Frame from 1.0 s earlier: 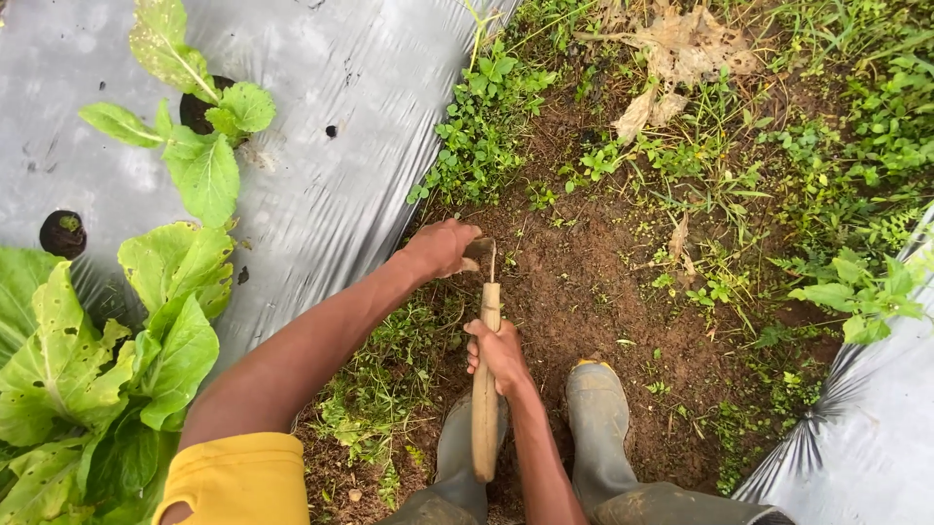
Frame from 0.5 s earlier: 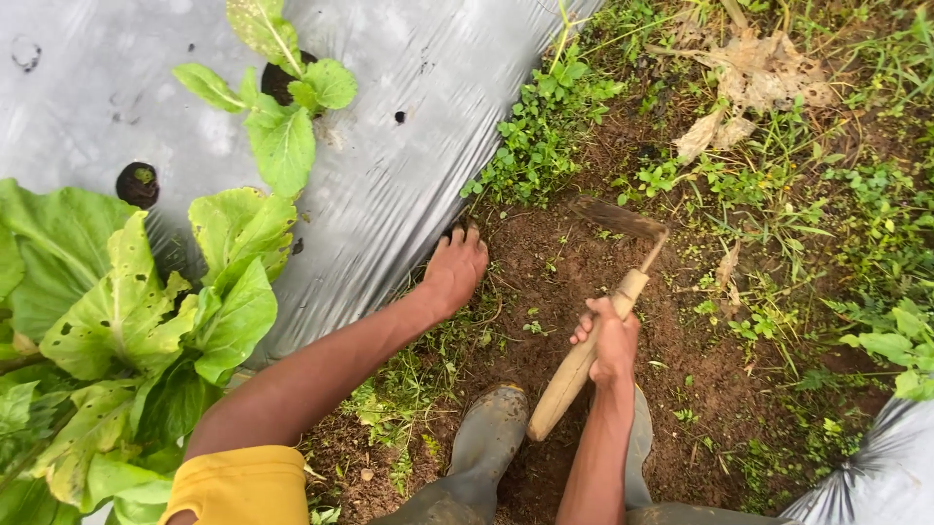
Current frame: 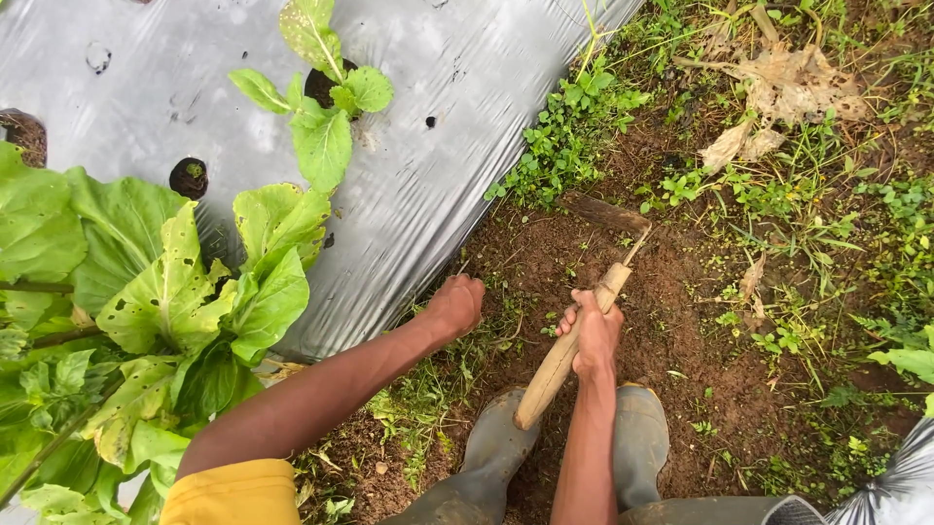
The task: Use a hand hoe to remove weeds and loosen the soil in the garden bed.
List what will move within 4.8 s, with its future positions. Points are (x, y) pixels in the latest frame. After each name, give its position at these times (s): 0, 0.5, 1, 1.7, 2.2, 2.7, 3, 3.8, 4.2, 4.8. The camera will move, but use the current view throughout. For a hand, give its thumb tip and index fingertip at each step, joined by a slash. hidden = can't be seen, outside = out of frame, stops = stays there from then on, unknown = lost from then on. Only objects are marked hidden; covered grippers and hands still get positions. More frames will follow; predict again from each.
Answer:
hand hoe with wooden handle: (594, 309) (603, 312) (604, 309) (647, 330) (634, 320) (638, 327) (555, 331) (514, 338) (607, 310) (601, 316)
left hand: (478, 313)/(478, 309) (517, 258)/(518, 238) (527, 258)/(519, 262) (564, 289)/(591, 266) (566, 276)/(562, 288) (530, 234)/(530, 244) (550, 251)/(555, 232) (519, 246)/(516, 255) (479, 291)/(480, 295) (536, 260)/(526, 264)
right hand: (573, 293)/(577, 302) (585, 295)/(587, 307) (584, 293)/(586, 301) (638, 304)/(639, 316) (623, 298)/(625, 309) (630, 301)/(630, 314) (550, 307)/(549, 315) (515, 318)/(507, 326) (599, 284)/(598, 290) (596, 296)/(593, 304)

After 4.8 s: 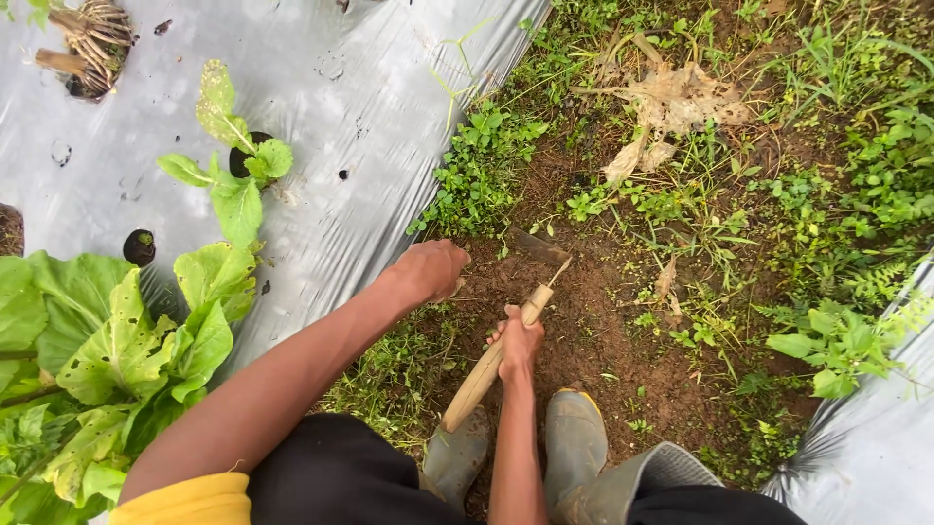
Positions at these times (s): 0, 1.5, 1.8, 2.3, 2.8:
hand hoe with wooden handle: (515, 327) (523, 309) (498, 313) (503, 304) (497, 316)
left hand: (452, 281)/(446, 285) (477, 230)/(486, 213) (476, 233)/(488, 223) (475, 231)/(486, 228) (514, 247)/(525, 221)
right hand: (509, 309)/(508, 317) (522, 282)/(519, 293) (496, 288)/(494, 297) (497, 281)/(496, 288) (491, 293)/(490, 300)

